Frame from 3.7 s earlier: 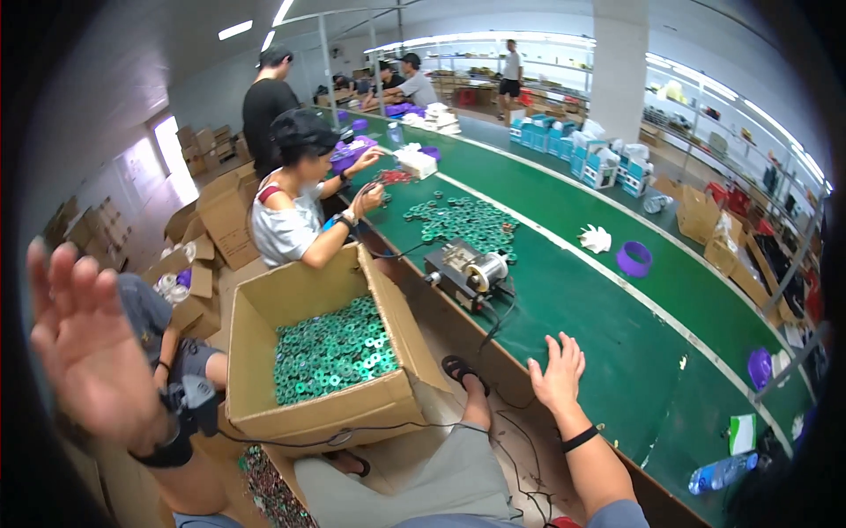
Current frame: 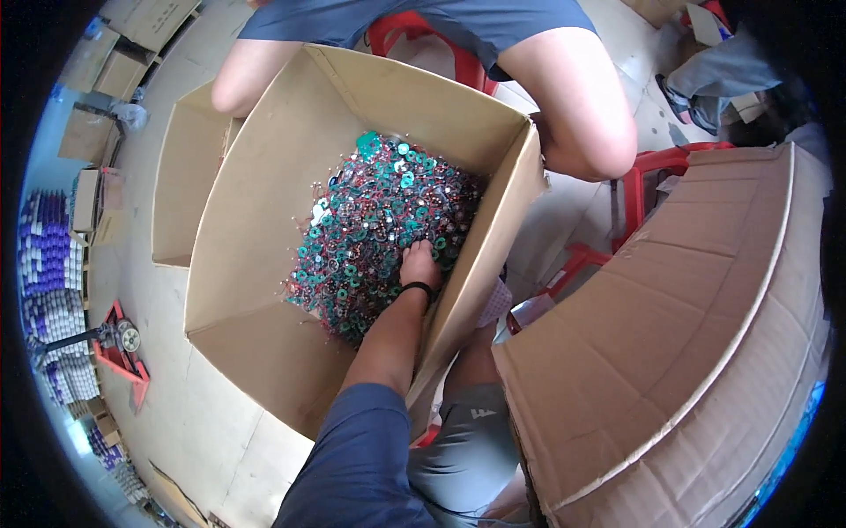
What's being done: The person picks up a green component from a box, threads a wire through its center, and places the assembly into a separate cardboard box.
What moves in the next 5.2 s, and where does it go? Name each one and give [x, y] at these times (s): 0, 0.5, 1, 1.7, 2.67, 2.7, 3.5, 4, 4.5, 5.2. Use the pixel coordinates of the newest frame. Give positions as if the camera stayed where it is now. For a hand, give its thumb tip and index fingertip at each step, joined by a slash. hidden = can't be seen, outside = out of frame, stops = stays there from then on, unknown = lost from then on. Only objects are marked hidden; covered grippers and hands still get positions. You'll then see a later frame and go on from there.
green ring component with wires: hidden hidden [356, 364] outside outside outside outside outside stops
thin red wire: hidden hidden [389, 349] outside outside outside outside outside outside hidden
left hand: [427, 257]/[430, 250] [424, 268]/[415, 259] [368, 378]/[363, 351] outside outside outside outside outside outside outside

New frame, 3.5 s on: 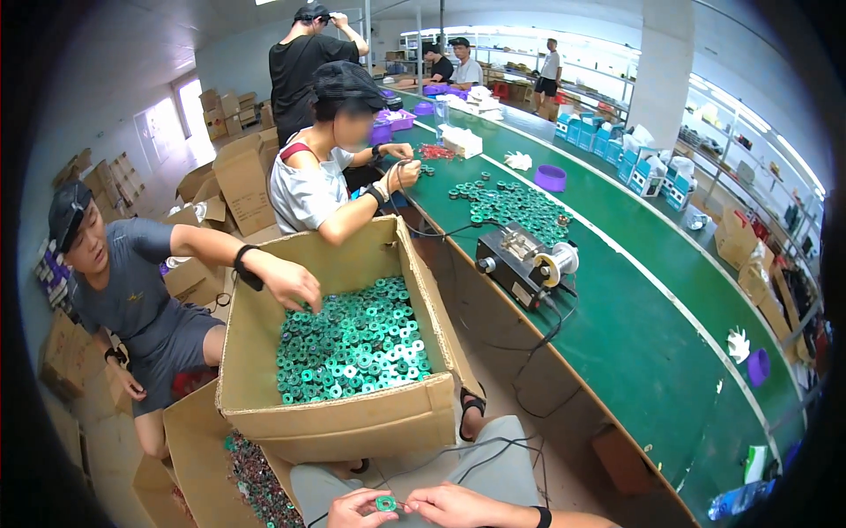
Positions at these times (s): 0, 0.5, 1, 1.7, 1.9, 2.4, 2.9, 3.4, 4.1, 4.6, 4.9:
green ring component with wires: [385, 503] [396, 506] [401, 509] [399, 508] [402, 507] [410, 509] [402, 512] [399, 511] [390, 500] [402, 508] [411, 508]
thin red wire: [402, 506] [414, 507] [416, 505] hidden hidden hidden [418, 507] [416, 506] [412, 501] [419, 499] hidden
left hand: [396, 517]/[390, 496] [405, 516]/[399, 499] [411, 519]/[402, 501] [408, 516]/[402, 494] [408, 515]/[405, 493] [419, 518]/[410, 497] [412, 521]/[404, 500] [410, 520]/[401, 498] [395, 508]/[390, 490] [405, 514]/[402, 496] [417, 516]/[409, 495]
right hand: [413, 506]/[412, 510] [422, 507]/[422, 511] [423, 506]/[427, 507] [426, 510]/[431, 513] [424, 513]/[432, 515] [430, 509]/[437, 512] [435, 506]/[435, 509] [431, 503]/[428, 504] [425, 504]/[427, 502] [426, 506]/[429, 505] [432, 508]/[437, 509]

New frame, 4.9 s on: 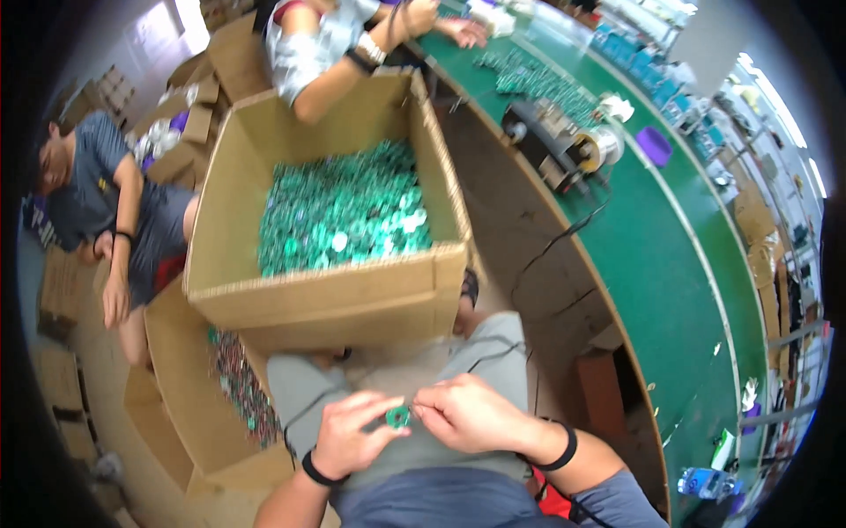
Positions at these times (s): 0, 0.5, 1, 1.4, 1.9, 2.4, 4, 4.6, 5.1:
thin red wire: hidden hidden hidden [424, 415] [420, 424] [416, 434] hidden hidden hidden
left hand: [403, 428]/[395, 399] [403, 436]/[398, 409] [404, 433]/[402, 406] [412, 436]/[412, 408] [406, 433]/[406, 406] [405, 435]/[404, 409] [389, 192]/[378, 172] [371, 465]/[362, 439] [260, 452]/[265, 452]
right hand: [422, 420]/[428, 421] [430, 425]/[431, 429] [436, 431]/[437, 432] [441, 424]/[439, 427] [441, 426]/[441, 428] [440, 435]/[442, 440] [465, 375]/[461, 377] [388, 451]/[380, 448] [404, 400]/[384, 379]

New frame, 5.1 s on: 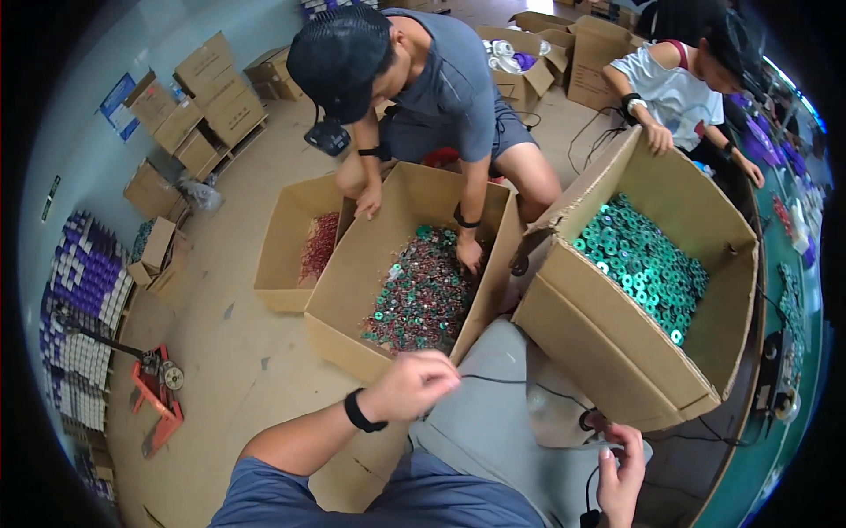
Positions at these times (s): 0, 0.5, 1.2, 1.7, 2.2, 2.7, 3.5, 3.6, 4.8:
left hand: [452, 387]/[452, 388] [322, 254]/[306, 262] [436, 321]/[430, 320] [440, 324]/[435, 314] [443, 319]/[440, 315] [443, 320]/[438, 315] [442, 277]/[437, 262] [445, 278]/[444, 261] [708, 321]/[707, 306]
right hand: [603, 456]/[609, 433] [572, 457]/[578, 441] [706, 357]/[721, 332] unknown

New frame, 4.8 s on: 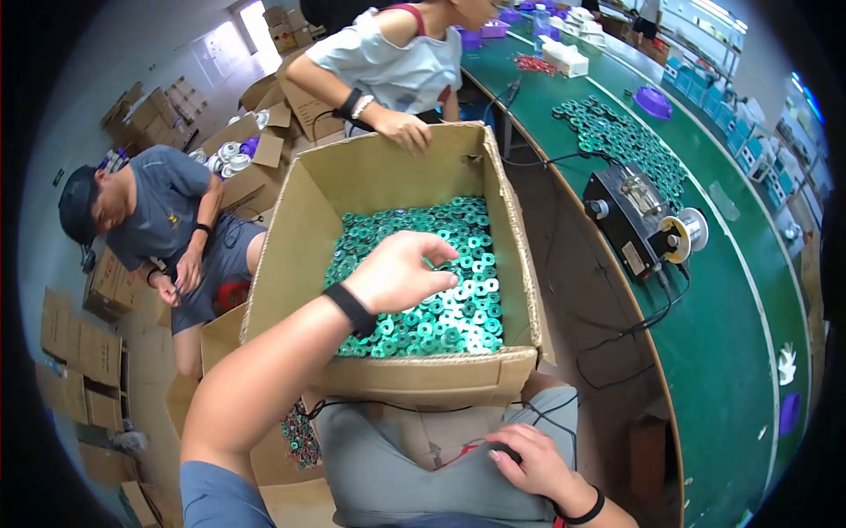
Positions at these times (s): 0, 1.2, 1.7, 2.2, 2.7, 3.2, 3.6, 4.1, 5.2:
ring component with red and black wires: hidden hidden hidden hidden hidden [317, 411] [283, 406] [234, 413] hidden
purple plastic housing: [652, 102] [652, 102] [652, 102] [652, 102] [652, 102] [652, 102] [652, 102] [652, 102] [712, 177]
left hand: [454, 281]/[451, 260] [315, 231]/[315, 200] [257, 424]/[255, 420] [329, 425]/[324, 422] [333, 419]/[332, 413] [326, 411]/[319, 410] [287, 410]/[281, 404] [239, 421]/[223, 399] [303, 321]/[289, 306]
right hand: [492, 456]/[490, 441] [545, 461]/[545, 450] [517, 383]/[514, 334] [414, 323]/[432, 283] [380, 303]/[407, 273] [393, 323]/[417, 280] [418, 324]/[434, 278] [514, 384]/[512, 330] [716, 167]/[715, 164]

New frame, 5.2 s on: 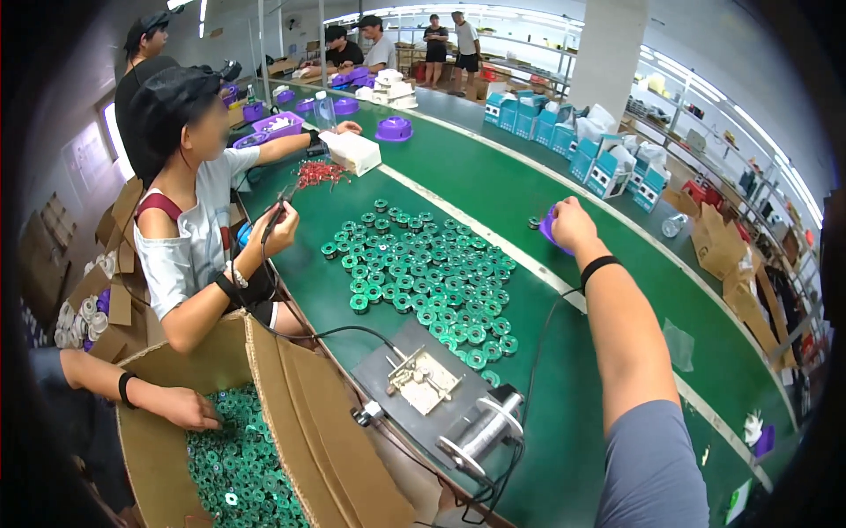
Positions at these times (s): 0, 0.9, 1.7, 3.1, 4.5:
green ring component with wire: [534, 223] [465, 253] [328, 282] stops
purple plastic housing: [554, 231] [607, 245] stops
left hand: outside/[169, 527] outside/[190, 524] outside unknown
right hand: [556, 221]/[555, 216] [491, 129]/[506, 158] [328, 258]/[342, 265] [468, 456]/[538, 389] [481, 440]/[482, 452]

